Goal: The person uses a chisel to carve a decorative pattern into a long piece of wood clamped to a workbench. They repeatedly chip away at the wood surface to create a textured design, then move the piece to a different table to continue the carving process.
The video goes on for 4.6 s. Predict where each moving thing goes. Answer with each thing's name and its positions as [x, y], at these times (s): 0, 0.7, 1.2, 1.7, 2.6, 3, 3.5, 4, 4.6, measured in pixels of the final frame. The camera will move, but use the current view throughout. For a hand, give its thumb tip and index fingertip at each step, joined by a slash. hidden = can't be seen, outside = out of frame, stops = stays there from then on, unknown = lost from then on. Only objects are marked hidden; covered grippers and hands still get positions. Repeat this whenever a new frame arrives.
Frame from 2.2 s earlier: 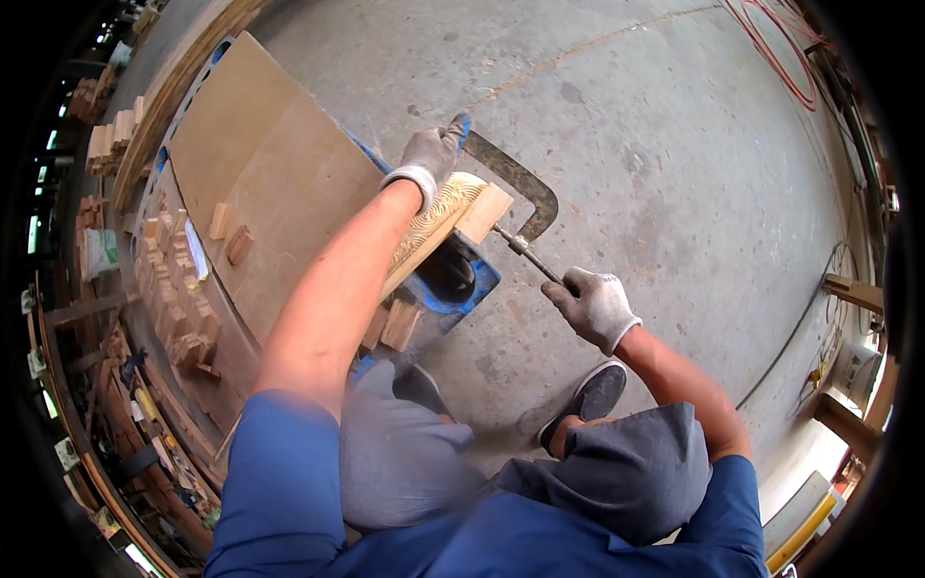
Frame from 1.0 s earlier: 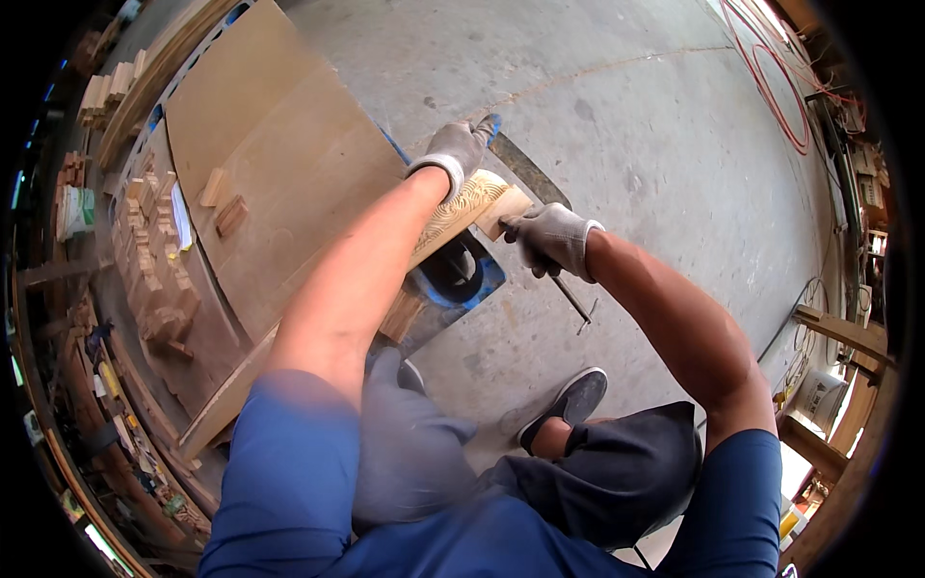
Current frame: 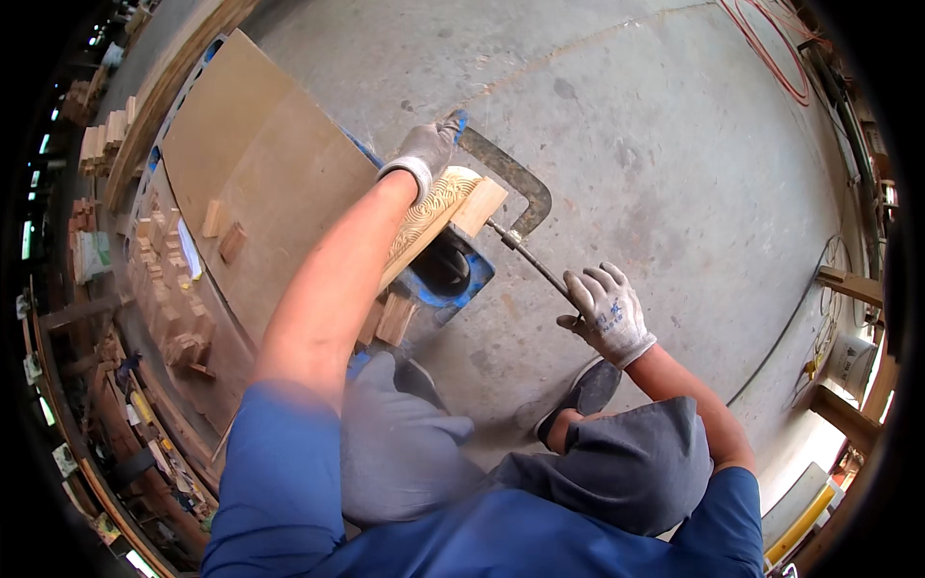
long curved wood piece with wavy pattern: [390, 264] [389, 264] [388, 264] [377, 270] [395, 263] [406, 252] stops
right hand: [569, 316]/[570, 279] [575, 277]/[573, 316] [572, 278]/[578, 311] [585, 284]/[572, 307] [601, 289]/[572, 315] [600, 289]/[573, 320] [595, 284]/[571, 324] [587, 286]/[578, 321] [546, 298]/[558, 277]

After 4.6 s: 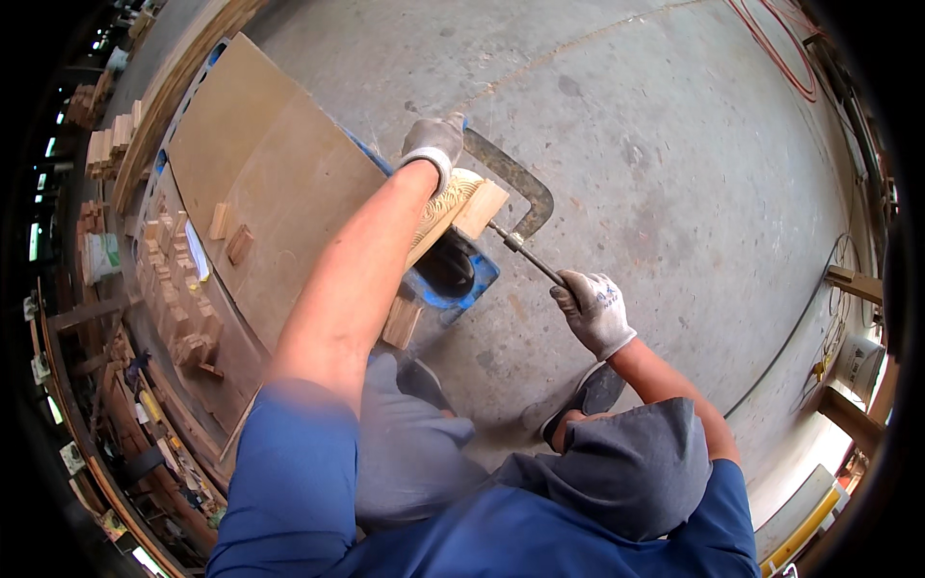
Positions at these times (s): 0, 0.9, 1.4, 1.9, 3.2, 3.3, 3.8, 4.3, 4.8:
dark metal C-clamp: [513, 172] [511, 174] [512, 174] [427, 185] [391, 198] [389, 198] [388, 197] [398, 194] [401, 196]
long curved wood piece with wavy pattern: [413, 250] [411, 250] [411, 253] [334, 280] [310, 298] stops
small pale wood block: [481, 210] [481, 210] [479, 211] [393, 230] [369, 243] [368, 245] [372, 244] [383, 240] [382, 240]
brown scrap wood block: [400, 322] [400, 322] [400, 322] [400, 322] [400, 322] [400, 322] [400, 322] [398, 331] [407, 183]
left hand: [460, 116]/[440, 134] [454, 117]/[437, 137] [457, 118]/[440, 134] [377, 129]/[374, 155] [341, 165]/[339, 170] stops
right hand: [552, 299]/[564, 278] [552, 297]/[570, 307] [549, 296]/[566, 310] [478, 316]/[495, 324] [464, 319]/[476, 312] [463, 319]/[477, 312] [460, 320]/[470, 302] [427, 316]/[417, 305] [445, 187]/[450, 167]

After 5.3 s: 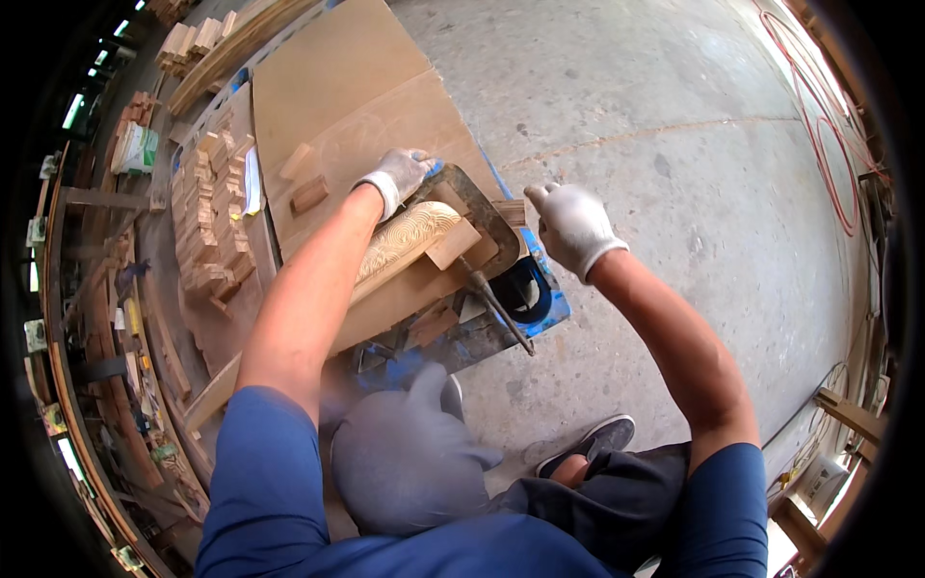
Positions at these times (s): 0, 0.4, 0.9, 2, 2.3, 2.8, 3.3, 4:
brown scrap wood block: [432, 324] [429, 324] [522, 211] [532, 247] [526, 234] stops
left hand: [438, 163]/[435, 165] [439, 163]/[435, 162] [438, 164]/[432, 162] [441, 164]/[439, 166] [442, 165]/[438, 167] [441, 163]/[438, 164] [485, 173]/[485, 159] [511, 198]/[515, 189]
right hand: [535, 226]/[527, 216] [436, 338]/[432, 328] [523, 235]/[526, 215] [548, 261]/[540, 247] [537, 242]/[524, 230] [542, 226]/[536, 215] [542, 221]/[531, 212] [534, 223]/[530, 214]

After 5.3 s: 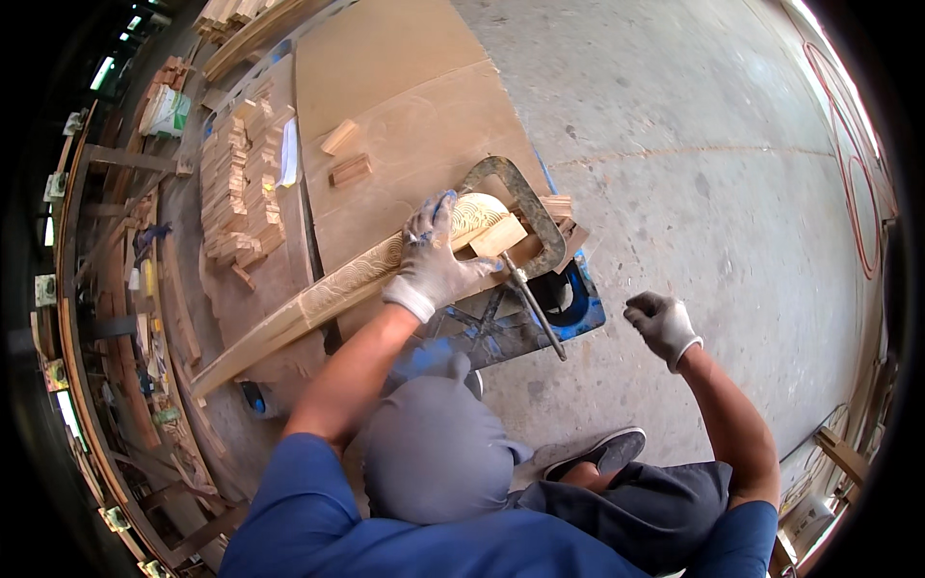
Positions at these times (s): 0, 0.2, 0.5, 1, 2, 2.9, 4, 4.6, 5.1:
long curved wood piece with wavy pattern: [351, 280] [351, 282] [338, 286] [351, 282] [349, 279] [344, 284] [338, 283] [342, 305] [342, 305]
left hand: [491, 265]/[448, 195] [486, 253]/[440, 191] [462, 195]/[452, 177] [501, 262]/[499, 217] [484, 268]/[472, 213] [494, 264]/[446, 190] [491, 262]/[453, 182] [466, 356]/[463, 317] [453, 395]/[457, 339]
right hand: [626, 315]/[629, 310] [573, 378]/[586, 364] [551, 373]/[568, 364] [552, 365]/[568, 360] [550, 363]/[568, 363] [548, 360]/[564, 363] [551, 372]/[576, 365] [633, 368]/[649, 330] [623, 371]/[630, 323]

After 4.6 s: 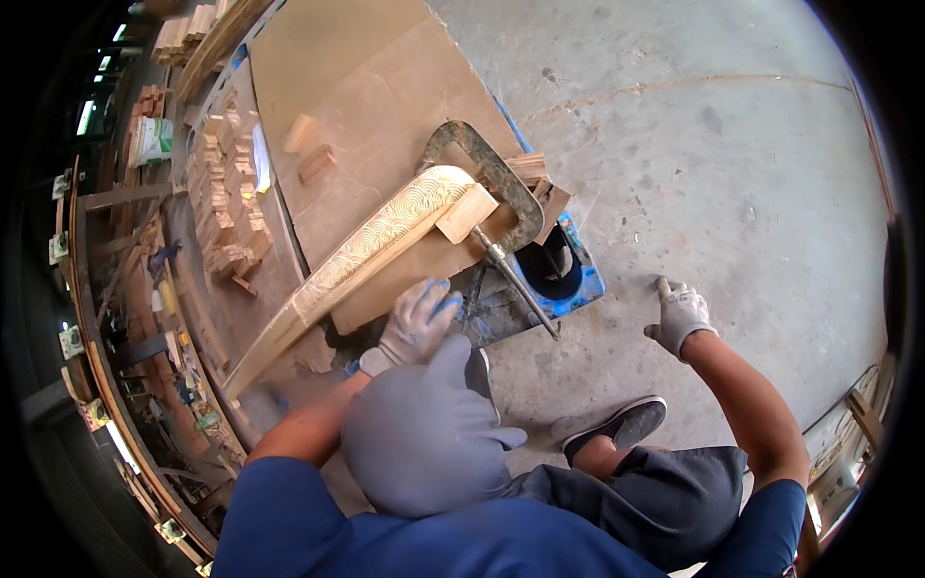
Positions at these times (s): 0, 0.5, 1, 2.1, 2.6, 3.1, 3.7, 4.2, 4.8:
left hand: [463, 334]/[455, 294] [409, 404]/[410, 345] [416, 515]/[404, 477] outside/[378, 571] outside [536, 570]/[544, 565] outside outside [279, 535]/[285, 529]
right hand: [650, 334]/[668, 290] [641, 335]/[646, 282] [615, 333]/[633, 306] outside [761, 543]/[762, 547] [746, 498]/[765, 489] [482, 530]/[525, 516] [200, 449]/[215, 448] [248, 439]/[261, 436]

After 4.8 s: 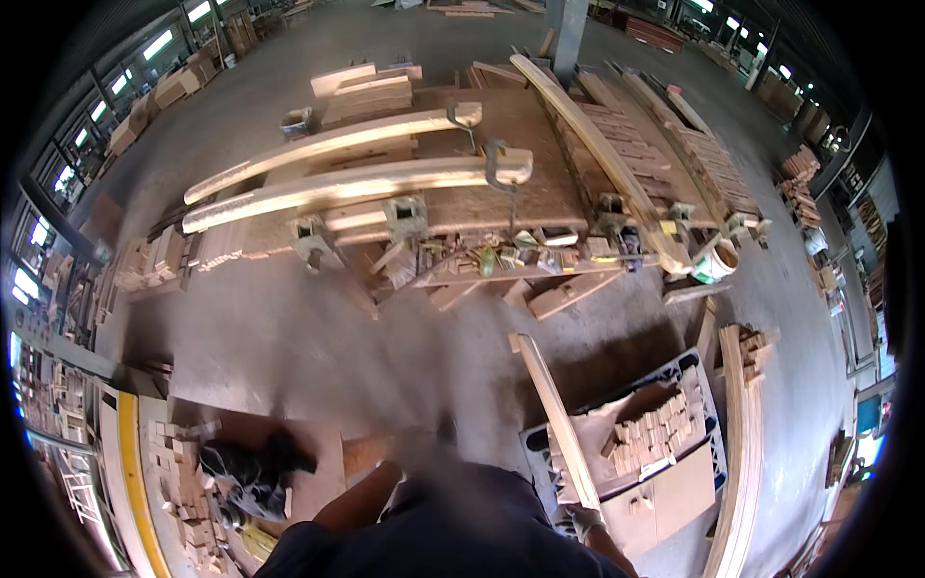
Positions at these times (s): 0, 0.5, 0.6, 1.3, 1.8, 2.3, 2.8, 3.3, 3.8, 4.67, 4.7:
long curved wood piece with mortise: [604, 152] [604, 152] [604, 152] [619, 170] [626, 166] [624, 205] [616, 239] [639, 402] [647, 562] outside outside
yellow metal C-clamp: [666, 236] [666, 236] [666, 236] [675, 250] [694, 261] [710, 286] [701, 411] outside outside hidden hidden
left hand: [436, 437]/[435, 434] [454, 398]/[453, 393] [461, 391]/[460, 388] [550, 287]/[552, 282] [608, 224]/[608, 224] [601, 169]/[609, 185] [627, 173]/[623, 163] [733, 289]/[758, 381] [777, 514]/[768, 514] unknown
right hand: [571, 511]/[568, 514] [593, 452]/[587, 458] [615, 423]/[608, 431] [688, 286]/[673, 280] [707, 304]/[699, 301] [712, 375]/[704, 374] [643, 487]/[644, 458] outside/[529, 567] outside outside outside

